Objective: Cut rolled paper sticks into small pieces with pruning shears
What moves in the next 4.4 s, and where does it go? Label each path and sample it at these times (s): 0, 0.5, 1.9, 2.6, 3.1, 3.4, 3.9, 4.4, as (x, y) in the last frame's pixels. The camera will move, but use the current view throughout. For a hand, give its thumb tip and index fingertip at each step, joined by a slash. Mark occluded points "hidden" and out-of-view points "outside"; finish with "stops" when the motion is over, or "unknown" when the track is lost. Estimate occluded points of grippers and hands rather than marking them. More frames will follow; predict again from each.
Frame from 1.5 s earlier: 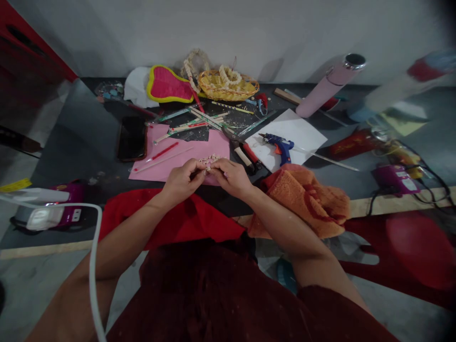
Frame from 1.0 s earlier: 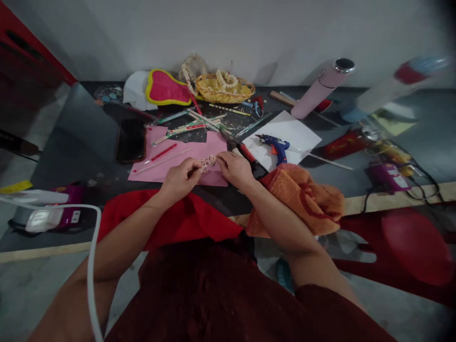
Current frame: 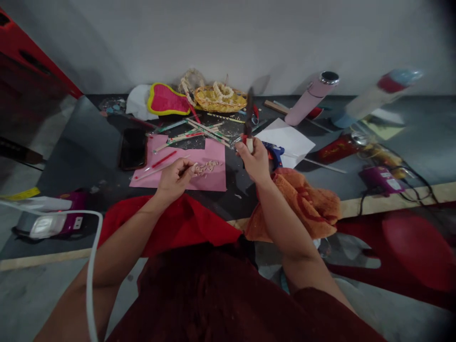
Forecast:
pruning shears with red and white handles: (248, 131) (216, 156) (207, 166) stops
thin pale rolled paper stick: (192, 166) (184, 161) (186, 167) stops
left hand: (195, 168)/(195, 168) (187, 160)/(185, 162) (193, 165)/(190, 166) (192, 170)/(190, 173) (192, 168)/(186, 172) (194, 166)/(189, 168) stops
right hand: (237, 144)/(240, 142) (224, 173)/(215, 159) (212, 176)/(210, 156) (219, 178)/(211, 154) stops

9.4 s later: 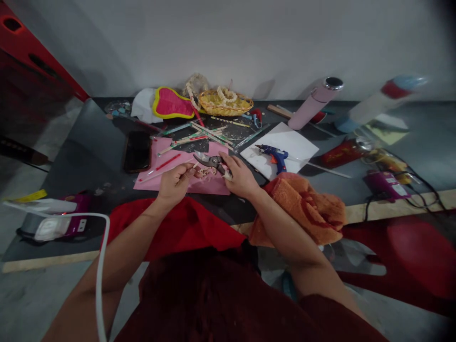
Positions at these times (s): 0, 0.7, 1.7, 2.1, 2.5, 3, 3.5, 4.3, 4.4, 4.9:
right hand: (225, 174)/(219, 153) (226, 175)/(218, 155) (227, 175)/(218, 155) (227, 175)/(219, 155) (228, 175)/(220, 155) (227, 174)/(219, 155) (226, 175)/(220, 171) (224, 178)/(218, 165) stops

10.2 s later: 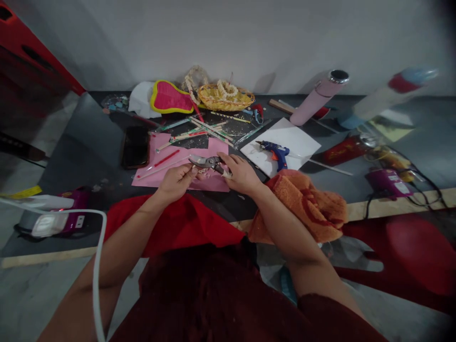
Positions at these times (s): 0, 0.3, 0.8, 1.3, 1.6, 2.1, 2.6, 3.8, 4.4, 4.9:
left hand: (197, 169)/(202, 178) (196, 168)/(200, 174) (193, 167)/(198, 172) (195, 167)/(199, 172) (193, 168)/(198, 172) (195, 168)/(200, 175) (193, 168)/(199, 172) stops
right hand: (222, 174)/(218, 153) (220, 173)/(218, 154) (222, 172)/(219, 151) (221, 172)/(219, 153) (221, 172)/(218, 153) (223, 173)/(219, 152) (223, 173)/(217, 153) (224, 170)/(220, 149) (223, 170)/(219, 163) (222, 172)/(217, 161)

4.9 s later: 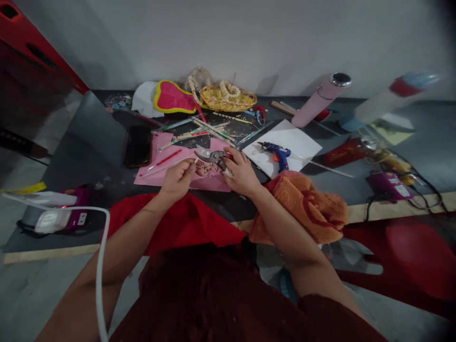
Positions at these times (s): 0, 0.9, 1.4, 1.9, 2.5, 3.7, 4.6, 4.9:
pruning shears with red and white handles: (220, 160) (220, 160) (219, 161) (219, 161) (225, 162) (223, 161) (237, 156) (246, 159)
thin pale rolled paper stick: (195, 162) (198, 164) (197, 164) (197, 165) (196, 163) (194, 164) (198, 160) (205, 165)
left hand: (196, 164)/(201, 169) (199, 167)/(204, 174) (198, 167)/(203, 174) (198, 167)/(202, 174) (198, 168)/(200, 171) (196, 168)/(200, 173) (196, 165)/(199, 160) (202, 169)/(205, 167)
right hand: (224, 172)/(219, 161) (222, 173)/(220, 163) (222, 170)/(222, 149) (226, 169)/(222, 150) (224, 172)/(221, 150) (226, 171)/(223, 148) (233, 159)/(234, 153) (224, 158)/(219, 162)

